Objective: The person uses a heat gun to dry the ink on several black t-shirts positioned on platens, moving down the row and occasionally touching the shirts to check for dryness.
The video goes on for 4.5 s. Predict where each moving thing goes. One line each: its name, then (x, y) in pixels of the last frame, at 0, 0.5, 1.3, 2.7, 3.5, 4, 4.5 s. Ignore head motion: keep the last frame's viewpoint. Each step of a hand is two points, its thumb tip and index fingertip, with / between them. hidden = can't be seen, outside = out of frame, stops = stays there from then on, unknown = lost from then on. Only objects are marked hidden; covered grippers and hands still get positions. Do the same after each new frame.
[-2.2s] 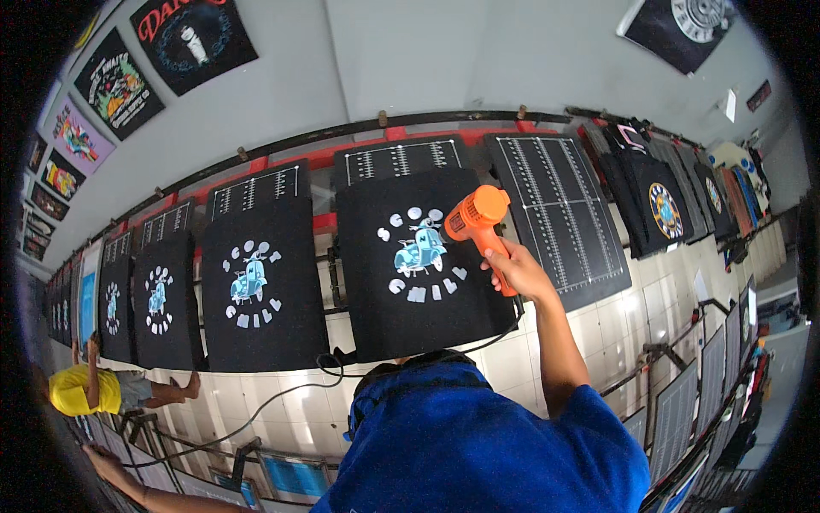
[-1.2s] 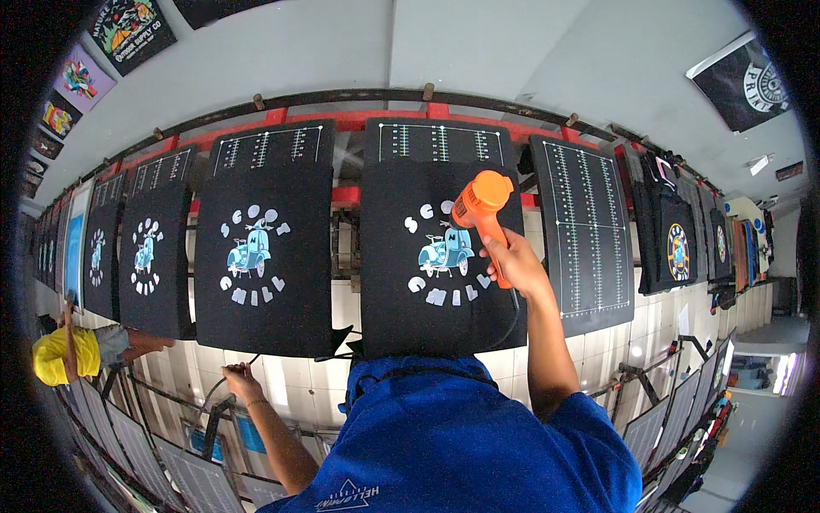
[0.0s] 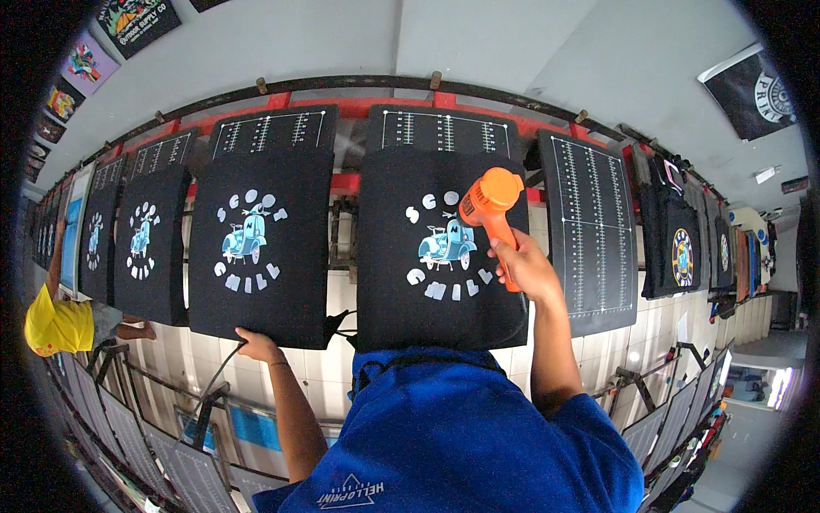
orange heat gun: (492, 206) (495, 222) (499, 240) (482, 239) (496, 250) (499, 212) (469, 223)
black power cord: (224, 363) (224, 362) (223, 364) (221, 367) (218, 369) (204, 365) (204, 360)
left hand: (236, 327)/(245, 339) (236, 327)/(245, 340) (236, 326)/(245, 339) (237, 326)/(245, 339) (233, 329)/(244, 337) (218, 329)/(230, 332) (214, 327)/(227, 335)
right hand: (495, 240)/(491, 240) (499, 257)/(497, 258) (505, 275)/(501, 272) (490, 275)/(488, 273) (501, 282)/(496, 279) (494, 243)/(490, 243) (466, 259)/(464, 259)

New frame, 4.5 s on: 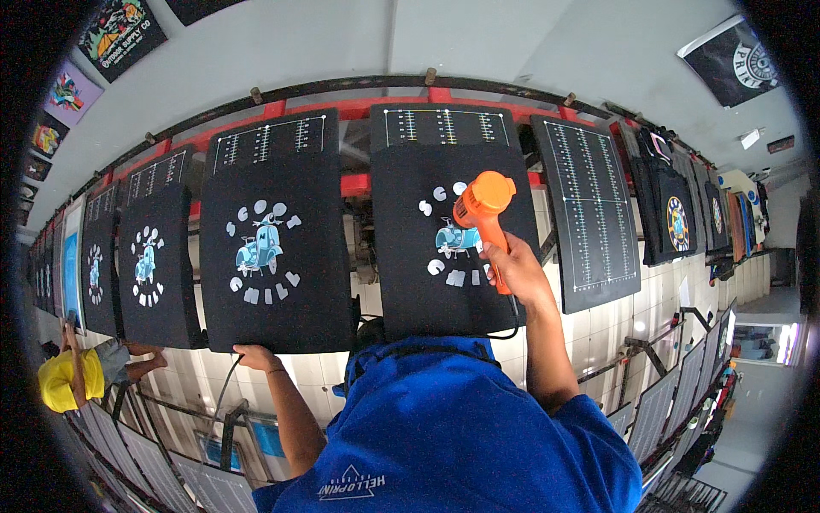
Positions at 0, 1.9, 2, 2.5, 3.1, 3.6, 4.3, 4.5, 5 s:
orange heat gun: (486, 210) (475, 232) (474, 231) (465, 232) (467, 219) (469, 216) (468, 236) (478, 234) (513, 237)
right hand: (487, 244)/(484, 245) (482, 268)/(478, 266) (482, 267)/(478, 265) (473, 270)/(469, 264) (473, 253)/(470, 252) (472, 253)/(469, 251) (478, 272)/(474, 270) (483, 272)/(482, 267) (514, 271)/(510, 266)

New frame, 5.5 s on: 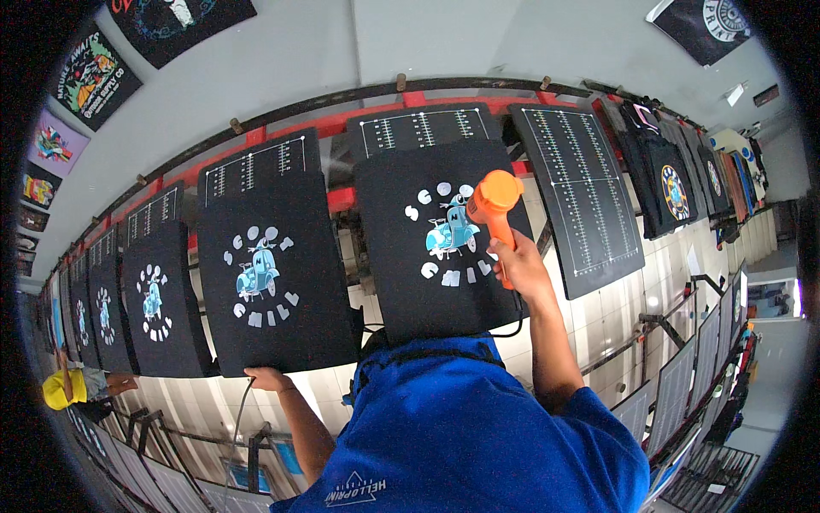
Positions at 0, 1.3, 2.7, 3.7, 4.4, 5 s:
orange heat gun: (495, 209) (505, 222) (319, 346) (232, 227) (225, 238) (234, 238)
black power cord: (242, 404) (240, 406) (307, 395) (170, 406) stops
left hand: (244, 368)/(258, 371) (243, 360)/(259, 370) (266, 377)/(271, 385) (164, 374)/(178, 367) stops
right hand: (493, 241)/(490, 239) (505, 252)/(499, 254) (361, 399)/(329, 344) (233, 264)/(249, 272) (230, 275)/(245, 283) (238, 277)/(252, 283)

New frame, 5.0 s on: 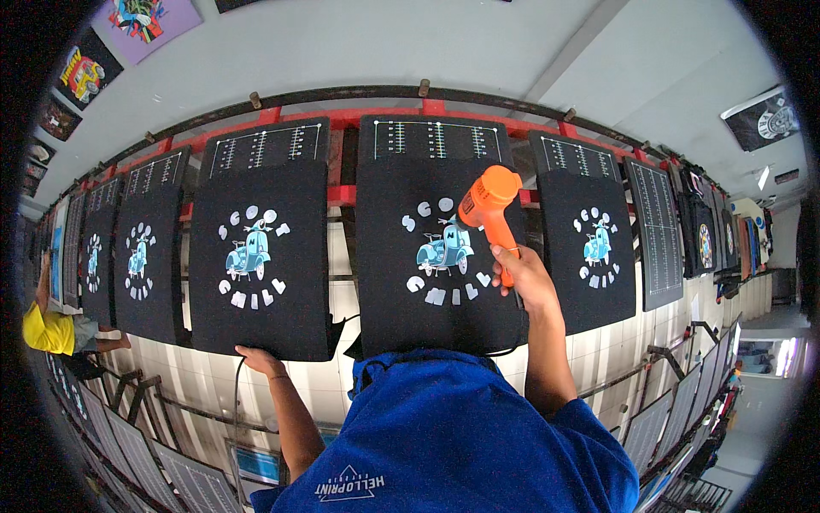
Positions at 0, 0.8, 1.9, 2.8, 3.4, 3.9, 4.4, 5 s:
orange heat gun: (491, 206) (489, 223) (484, 248) (472, 246) (487, 238) (492, 221) (457, 229) (458, 239)
black power cord: (236, 387) (234, 388) (234, 388) (236, 389) (237, 388) (216, 391) (187, 384) (190, 376)
left hand: (236, 343)/(251, 339) (234, 344)/(250, 338) (236, 344)/(252, 336) (236, 345)/(251, 338) (235, 342)/(251, 336) (215, 347)/(231, 343) (186, 340)/(200, 344) (191, 332)/(203, 335)
right hand: (496, 247)/(494, 255) (497, 267)/(496, 274) (492, 298)/(493, 302) (486, 295)/(486, 296) (495, 284)/(494, 287) (488, 260)/(484, 268) (459, 272)/(459, 280) (450, 284)/(452, 291)

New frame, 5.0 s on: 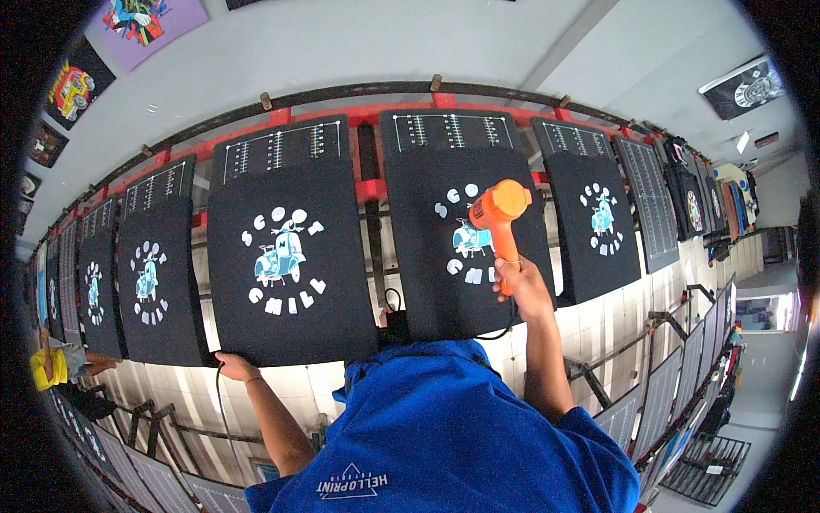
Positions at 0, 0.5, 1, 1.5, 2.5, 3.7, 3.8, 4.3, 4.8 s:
orange heat gun: (500, 218) (501, 226) (504, 235) (488, 232) (492, 213) (313, 246) (293, 233) (298, 234) (300, 233)
black power cord: (219, 398) (219, 399) (218, 397) (219, 397) (245, 421) (154, 397) stops
left hand: (215, 350)/(227, 352) (215, 351)/(228, 357) (217, 349)/(230, 354) (216, 351)/(230, 358) (235, 385)/(242, 373) (147, 356)/(160, 354) stops
right hand: (499, 259)/(498, 266) (506, 268)/(504, 276) (504, 277)/(502, 282) (494, 277)/(493, 285) (498, 258)/(497, 263) (296, 297)/(304, 293) (281, 281)/(290, 281) stops

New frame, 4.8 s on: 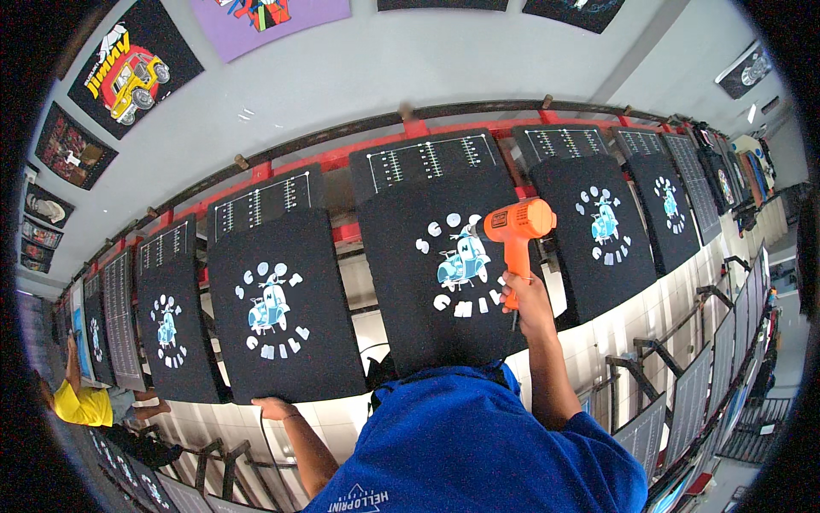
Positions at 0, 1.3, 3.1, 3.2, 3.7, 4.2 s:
orange heat gun: (516, 231) (505, 241) (505, 264) (502, 266) (495, 262) (508, 248)
right hand: (507, 275)/(506, 274) (504, 284)/(504, 289) (507, 315)/(506, 315) (506, 316)/(505, 316) (501, 314)/(501, 313) (507, 295)/(507, 298)

